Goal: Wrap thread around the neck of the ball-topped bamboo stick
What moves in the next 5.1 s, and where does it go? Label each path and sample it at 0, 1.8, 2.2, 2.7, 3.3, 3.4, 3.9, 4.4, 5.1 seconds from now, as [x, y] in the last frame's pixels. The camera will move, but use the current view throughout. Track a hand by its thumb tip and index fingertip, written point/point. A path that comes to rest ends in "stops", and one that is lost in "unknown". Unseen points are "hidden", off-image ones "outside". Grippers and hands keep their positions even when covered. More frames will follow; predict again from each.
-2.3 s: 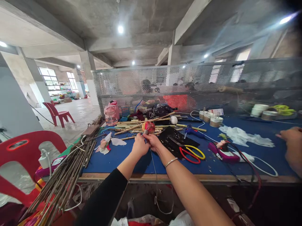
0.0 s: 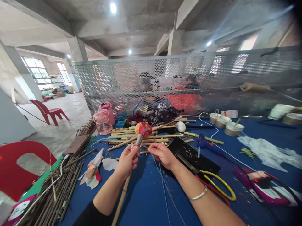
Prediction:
ball-topped bamboo stick: [135, 149] [145, 160] [142, 154] [147, 166] [144, 156] stops
grey thread: [162, 178] [165, 197] [165, 195] [166, 201] [168, 196] [168, 197] [165, 194] stops
left hand: [140, 145]/[137, 149] [144, 148]/[146, 153] [149, 151]/[143, 152] [149, 157]/[152, 161] [151, 157]/[148, 153] [151, 158]/[148, 153] [149, 157]/[148, 151] [149, 157]/[147, 151] [149, 157]/[147, 155]
right hand: [147, 148]/[151, 152] [148, 152]/[148, 153] [148, 151]/[150, 153] [152, 155]/[149, 154] [149, 155]/[150, 157] stops

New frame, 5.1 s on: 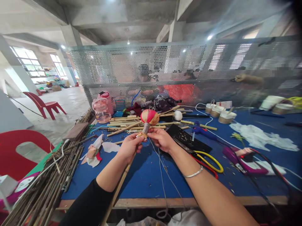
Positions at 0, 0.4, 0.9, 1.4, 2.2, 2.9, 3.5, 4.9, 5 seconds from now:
ball-topped bamboo stick: [142, 136] [143, 145] [138, 138] [142, 142] [144, 143] [138, 139] [137, 138] [146, 144] [146, 141]
grey thread: [160, 166] [160, 169] [162, 166] [162, 168] [162, 170] [160, 168] [162, 167] [162, 171] [163, 171]
left hand: [147, 136]/[145, 136] [143, 132]/[148, 140] [144, 131]/[142, 136] [143, 135]/[146, 139] [149, 138]/[148, 139] [141, 132]/[140, 138] [142, 133]/[139, 137] [147, 131]/[146, 134] [154, 135]/[146, 133]
right hand: [147, 134]/[148, 133] [148, 134]/[150, 136] [147, 133]/[151, 136] [151, 135]/[150, 133] [149, 135]/[147, 136] [147, 134]/[147, 138] [146, 135]/[143, 137] [147, 131]/[150, 136] [147, 132]/[150, 136]

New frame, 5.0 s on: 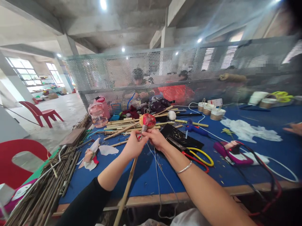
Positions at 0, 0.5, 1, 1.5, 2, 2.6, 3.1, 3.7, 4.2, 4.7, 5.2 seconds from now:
ball-topped bamboo stick: [140, 142] [133, 143] [134, 148] [135, 142] [134, 143] [136, 147] [138, 143] [135, 140] [137, 146] [135, 141] [139, 146]
left hand: [147, 136]/[140, 134] [136, 132]/[135, 135] [139, 137]/[139, 142] [139, 134]/[137, 138] [138, 134]/[135, 137] [141, 137]/[141, 143] [145, 140]/[141, 143] [139, 134]/[137, 136] [136, 131]/[141, 138] [142, 137]/[137, 140] [137, 134]/[144, 141]

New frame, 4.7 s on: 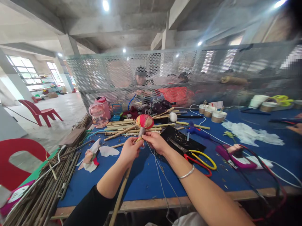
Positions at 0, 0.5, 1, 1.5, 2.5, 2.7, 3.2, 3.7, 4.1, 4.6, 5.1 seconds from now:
ball-topped bamboo stick: [137, 142] [141, 147] [139, 148] [139, 149] [138, 142] [140, 145] [140, 143] [138, 140] [142, 146] [137, 139] [140, 146]
grey thread: [158, 169] [160, 173] [159, 172] [158, 172] [155, 159] [156, 158] [159, 163] [160, 165] stops
left hand: [145, 138]/[139, 140] [140, 135]/[146, 142] [139, 135]/[140, 139] [139, 134]/[141, 139] [139, 133]/[139, 142] [141, 136]/[146, 145] [146, 141]/[143, 143] [143, 137]/[140, 142] [143, 137]/[145, 142] [143, 136]/[139, 139] [142, 136]/[142, 138]
right hand: [141, 135]/[141, 139] [145, 135]/[146, 138] [141, 136]/[146, 141] [141, 137]/[146, 141] [144, 133]/[146, 137] [145, 134]/[143, 137] [143, 134]/[143, 137] [145, 133]/[148, 136] [145, 135]/[146, 138] [145, 133]/[148, 137] [143, 134]/[146, 138]

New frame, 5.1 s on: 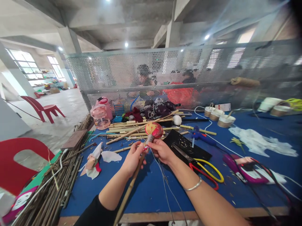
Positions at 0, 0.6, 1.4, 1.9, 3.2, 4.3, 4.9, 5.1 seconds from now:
ball-topped bamboo stick: [143, 154] [140, 149] [140, 149] [145, 157] [143, 152] [140, 150] [140, 153] [135, 149]
left hand: [145, 144]/[145, 145] [145, 145]/[143, 146] [148, 145]/[145, 147] [148, 147]/[151, 153] [145, 144]/[145, 152] [143, 146]/[143, 146] [150, 152]/[142, 149] [144, 146]/[138, 146]

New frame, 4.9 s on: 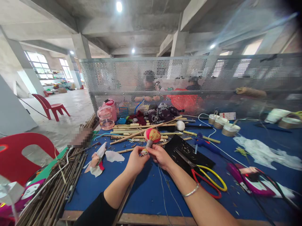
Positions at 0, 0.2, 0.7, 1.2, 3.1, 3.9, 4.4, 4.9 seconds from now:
ball-topped bamboo stick: [143, 155] [138, 150] [143, 157] [143, 156] [120, 148] [124, 147] stops
grey thread: [161, 182] [160, 179] [160, 182] [161, 183] hidden [141, 174] [161, 135] [179, 81]
left hand: [153, 154]/[145, 151] [147, 148]/[141, 148] [148, 148]/[149, 151] [148, 158]/[146, 150] [125, 135]/[126, 141] [127, 137]/[127, 144] stops

